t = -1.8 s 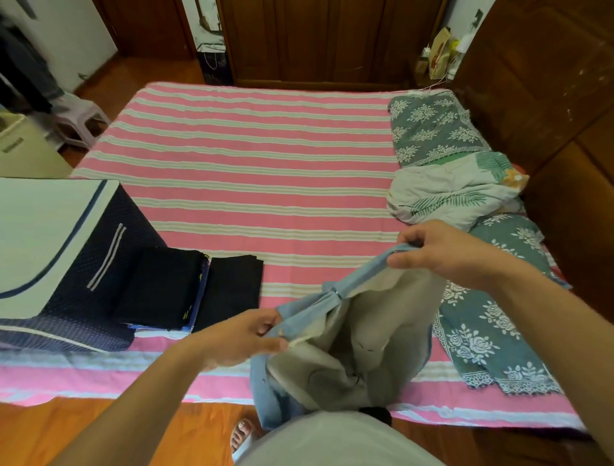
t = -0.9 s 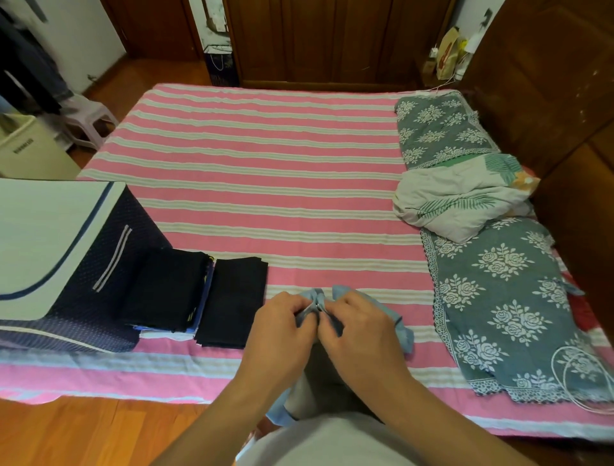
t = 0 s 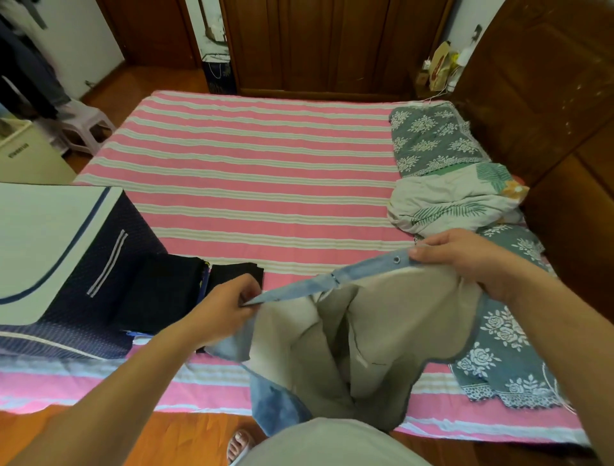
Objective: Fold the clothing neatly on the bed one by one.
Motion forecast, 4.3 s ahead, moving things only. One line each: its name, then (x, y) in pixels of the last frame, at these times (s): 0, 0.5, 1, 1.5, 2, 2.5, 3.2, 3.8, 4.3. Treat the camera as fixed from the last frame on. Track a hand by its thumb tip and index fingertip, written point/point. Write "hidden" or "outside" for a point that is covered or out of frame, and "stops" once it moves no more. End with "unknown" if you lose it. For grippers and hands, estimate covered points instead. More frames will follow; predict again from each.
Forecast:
light blue button-up shirt: (338, 341) (313, 351) (311, 355) (310, 354) (320, 353) (324, 354) (340, 327) (348, 297) (294, 320)
left hand: (257, 309)/(258, 303) (307, 301)/(323, 313) (306, 304)/(297, 322) (307, 305)/(301, 325) (313, 309)/(311, 329) (318, 313)/(311, 328) (316, 339)/(316, 318) (247, 276)/(258, 287) (225, 213)/(230, 225)
right hand: (405, 256)/(406, 266) (331, 286)/(346, 309) (331, 296)/(322, 296) (322, 300)/(317, 289) (321, 303)/(313, 304) (326, 311)/(321, 310) (404, 206)/(400, 201) (430, 161)/(427, 163) (317, 296)/(342, 287)

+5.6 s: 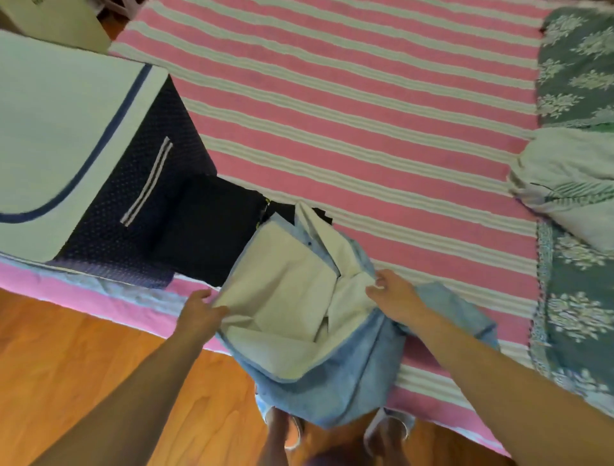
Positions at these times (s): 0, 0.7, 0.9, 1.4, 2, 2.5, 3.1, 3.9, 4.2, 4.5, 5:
light blue button-up shirt: (321, 327) (356, 336) (423, 255) hidden (439, 270) (413, 282) (411, 277) (414, 274) (409, 259) (407, 252) (411, 250)
left hand: (230, 312)/(211, 296) (174, 303)/(181, 315) (197, 53)/(223, 74) unknown
right hand: (368, 290)/(376, 278) (589, 292)/(580, 290) outside unknown

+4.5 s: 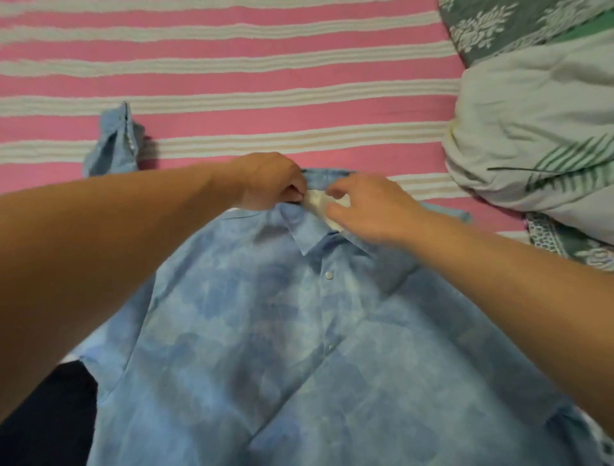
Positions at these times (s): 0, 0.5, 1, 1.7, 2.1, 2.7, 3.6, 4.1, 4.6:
light blue button-up shirt: (321, 360) (329, 357) (349, 414) (343, 442) (345, 443) (349, 429) (330, 425) (336, 399) (336, 399)
left hand: (296, 197)/(294, 201) (297, 181)/(288, 160) outside outside outside outside outside outside/(242, 464) (44, 298)/(61, 303)
right hand: (331, 208)/(329, 199) (313, 232)/(324, 195) outside outside outside outside (569, 387)/(588, 360) (437, 269)/(452, 238) (154, 220)/(170, 203)

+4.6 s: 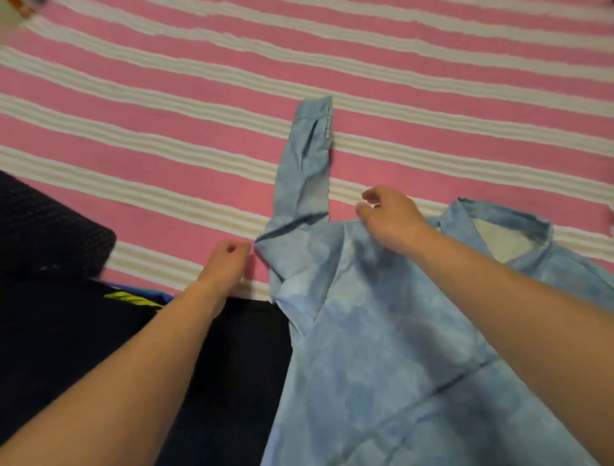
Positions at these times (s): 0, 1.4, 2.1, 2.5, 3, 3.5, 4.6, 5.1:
light blue button-up shirt: (432, 384) (447, 437) (455, 465) (450, 460) (446, 437) (436, 421) (441, 433) (443, 436)
left hand: (248, 244)/(250, 250) (282, 405)/(289, 376) (293, 363)/(305, 351) (260, 388)/(280, 365) outside/(379, 413) outside/(525, 421) outside outside
right hand: (358, 208)/(363, 196) outside outside outside outside outside outside outside

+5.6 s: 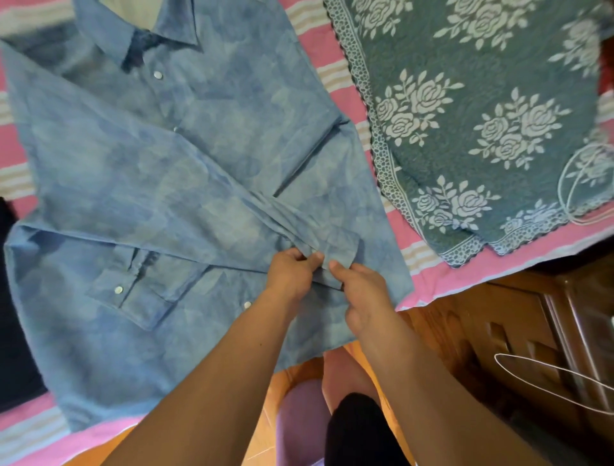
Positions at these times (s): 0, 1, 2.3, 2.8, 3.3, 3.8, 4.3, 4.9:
light blue button-up shirt: (201, 207) (205, 202) (178, 193) (187, 206) (176, 213) (202, 215) (188, 213) (238, 204)
left hand: (322, 256)/(323, 259) (27, 300)/outside outside/(1, 238) (90, 408)/(89, 411) outside outside (14, 92)/(20, 86) (113, 81)/(133, 59)
right hand: (327, 262)/(325, 262) (260, 208)/(268, 182) (130, 189)/(123, 157) (175, 231)/(187, 208) (126, 359)/(131, 358) (190, 229)/(217, 196) outside/(83, 271) (237, 263)/(239, 273)

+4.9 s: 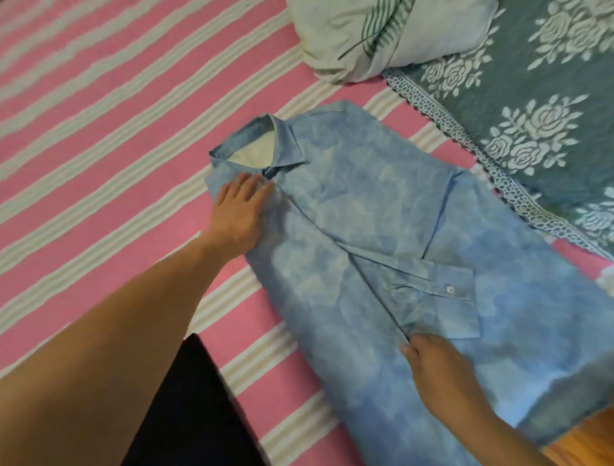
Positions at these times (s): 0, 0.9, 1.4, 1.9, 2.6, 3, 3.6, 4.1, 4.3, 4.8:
light blue button-up shirt: (384, 283) (380, 285) (378, 285) (389, 284) (370, 308) (352, 298) (322, 271) (346, 287) (335, 277) (348, 290)
left hand: (260, 213)/(264, 191) (278, 221)/(286, 201) (331, 272)/(323, 239) (387, 163)/(416, 134) (279, 210)/(295, 200) (308, 213)/(289, 213) (407, 341)/(407, 302) outside/(357, 465) outside outside
right hand: (404, 345)/(410, 356) (407, 364)/(413, 382) (377, 404)/(375, 358) (546, 256)/(567, 247) (512, 457)/(491, 408) (468, 436)/(451, 413) outside/(553, 431) (595, 454)/(600, 452) outside (452, 429)/(466, 406)

